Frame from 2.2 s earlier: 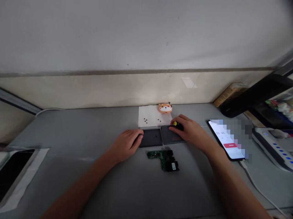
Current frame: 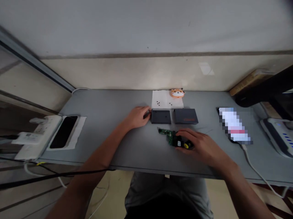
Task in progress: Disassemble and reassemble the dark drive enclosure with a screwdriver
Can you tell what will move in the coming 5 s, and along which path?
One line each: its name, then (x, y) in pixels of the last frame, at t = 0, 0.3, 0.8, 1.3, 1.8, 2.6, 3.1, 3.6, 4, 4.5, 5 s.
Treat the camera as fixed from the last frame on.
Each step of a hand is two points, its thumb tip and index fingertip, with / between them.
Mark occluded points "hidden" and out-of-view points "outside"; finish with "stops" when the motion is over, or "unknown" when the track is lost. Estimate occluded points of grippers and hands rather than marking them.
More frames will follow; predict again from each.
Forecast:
black and yellow screwdriver: (188, 145) (180, 114) (174, 120) (203, 107) (196, 102) (193, 101) (189, 105) (189, 106) (188, 107) (187, 108) (191, 107)
green circuit board: (172, 137) (166, 112) (163, 116) (165, 117) stops
left hand: (149, 115)/(151, 113) (149, 116)/(151, 112) (149, 114)/(152, 113) (152, 110)/(153, 109) (166, 124)/(170, 112) (164, 123)/(167, 113) (164, 115)/(166, 110) (164, 113)/(165, 115) (163, 114)/(164, 117) (164, 115)/(165, 118) (167, 124)/(170, 109)
right hand: (177, 144)/(175, 135) (175, 118)/(171, 113) (168, 122)/(165, 117) (196, 101)/(187, 102) (197, 95)/(190, 101) (206, 89)/(194, 100) (204, 88)/(192, 102) (206, 88)/(192, 103) (204, 89)/(191, 105) (198, 94)/(189, 107) (193, 97)/(188, 108)

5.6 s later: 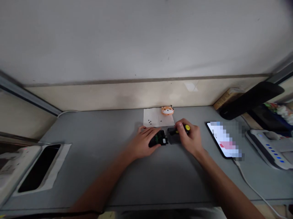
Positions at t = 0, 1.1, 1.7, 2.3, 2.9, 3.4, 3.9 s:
black and yellow screwdriver: (177, 130) (173, 122) (168, 124) (174, 125) (175, 124) stops
left hand: (159, 143)/(162, 130) (159, 143)/(160, 138) stops
right hand: (176, 122)/(176, 131) (173, 112)/(174, 121) (173, 114)/(167, 120) (172, 115)/(174, 121) (180, 111)/(173, 119) stops

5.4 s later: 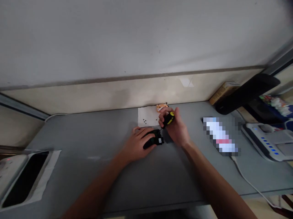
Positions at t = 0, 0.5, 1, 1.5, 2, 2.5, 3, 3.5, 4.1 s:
black and yellow screwdriver: (167, 120) (166, 121) (166, 122) (171, 114) (163, 119) (162, 121) (159, 124) (157, 125) (150, 124)
left hand: (155, 143)/(156, 137) (154, 142)/(156, 137) (155, 143)/(156, 138) (152, 141)/(155, 137) (145, 129)/(146, 127) (144, 130)/(146, 125) (136, 131)/(142, 132) (138, 132)/(144, 134) (139, 133)/(145, 133)
right hand: (175, 108)/(164, 117) (175, 108)/(165, 117) (169, 112)/(163, 120) (177, 105)/(173, 111) (173, 108)/(166, 117) (172, 108)/(165, 118) (164, 113)/(160, 122) (159, 116)/(159, 122) (150, 110)/(155, 118)

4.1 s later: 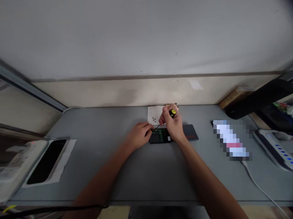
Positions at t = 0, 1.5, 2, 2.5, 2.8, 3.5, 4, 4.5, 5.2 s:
black and yellow screwdriver: (163, 121) (162, 120) (163, 120) (164, 119) (167, 117) (167, 120) (167, 120) (187, 134) (179, 138)
dark enclosure cover: (187, 132) (187, 132) (187, 132) (187, 132) (187, 132) (187, 132) (187, 132) (183, 134) (169, 136)
left hand: (148, 130)/(154, 131) (148, 130)/(154, 130) (148, 129)/(153, 131) (148, 130)/(154, 131) (150, 130)/(154, 131) (152, 129)/(154, 131) (151, 128)/(153, 131) (151, 146)/(155, 127) (154, 143)/(159, 128)
right hand: (164, 107)/(167, 115) (167, 109)/(165, 114) (169, 108)/(167, 112) (169, 108)/(168, 113) (177, 104)/(167, 110) (169, 107)/(170, 114) (164, 109)/(169, 114) (182, 141)/(177, 126) (174, 145)/(164, 134)

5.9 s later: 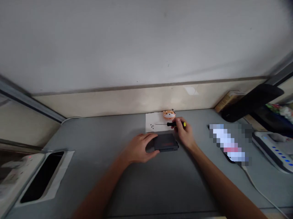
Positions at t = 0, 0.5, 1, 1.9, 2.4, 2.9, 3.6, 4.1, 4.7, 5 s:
black and yellow screwdriver: (171, 124) (169, 125) (177, 128) (173, 127) (171, 127) (180, 128) (180, 130) (168, 127) (178, 124) (180, 123)
dark enclosure base tray: (163, 148) (164, 144) (163, 140) (163, 140) (160, 140) (156, 141) (157, 141) (162, 144) (161, 145) (163, 143)
dark enclosure cover: (165, 142) (164, 139) (163, 136) (163, 136) (161, 136) (157, 137) (157, 137) (163, 141) (161, 137) (163, 137)
tiny black screw: (152, 127) (152, 127) (152, 127) (152, 127) (152, 127) (152, 127) (152, 127) (152, 127) (158, 127) (161, 126)
left hand: (157, 151)/(159, 137) (155, 143)/(156, 139) (150, 135)/(156, 136) (151, 140)/(154, 142) (150, 141)/(153, 142) (154, 139)/(158, 140) (155, 140)/(161, 140) (159, 146)/(166, 144) (152, 142)/(154, 140) (155, 138)/(155, 137)
right hand: (176, 118)/(172, 124) (174, 119)/(170, 124) (189, 114)/(182, 124) (183, 115)/(176, 124) (176, 117)/(172, 125) (188, 113)/(185, 124) (188, 114)/(184, 124) (173, 120)/(170, 126) (189, 114)/(183, 122) (192, 112)/(186, 121)

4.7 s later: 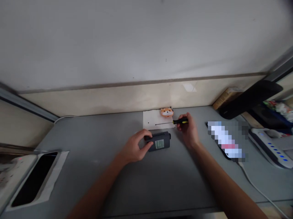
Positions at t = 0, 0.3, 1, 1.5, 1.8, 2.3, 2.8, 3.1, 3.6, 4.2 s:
black and yellow screwdriver: (175, 122) (178, 121) (181, 123) (174, 127) (173, 128) (166, 122) (170, 121) (176, 124) (176, 124) (183, 121)
dark enclosure base tray: (159, 143) (161, 141) (163, 141) (162, 137) (162, 137) (162, 136) (153, 136) (152, 137) (153, 137) (157, 136)
dark enclosure cover: (159, 136) (160, 135) (164, 147) (163, 139) (162, 138) (163, 138) (154, 138) (155, 138) (156, 138) (158, 137)
tiny black screw: (156, 125) (159, 124) (161, 129) hidden hidden hidden hidden hidden hidden hidden
left hand: (149, 141)/(151, 139) (152, 136)/(153, 135) (153, 146)/(153, 137) (150, 133)/(153, 138) (147, 137)/(153, 136) (149, 141)/(155, 137) (143, 140)/(150, 136) (148, 139)/(154, 135) (150, 140)/(158, 133) (146, 136)/(154, 129)
right hand: (187, 111)/(180, 119) (190, 110)/(184, 118) (191, 110)/(187, 119) (183, 113)/(178, 123) (181, 114)/(177, 123) (172, 116)/(168, 121) (181, 112)/(173, 119) (187, 109)/(181, 120) (186, 110)/(181, 121) (195, 108)/(189, 118)

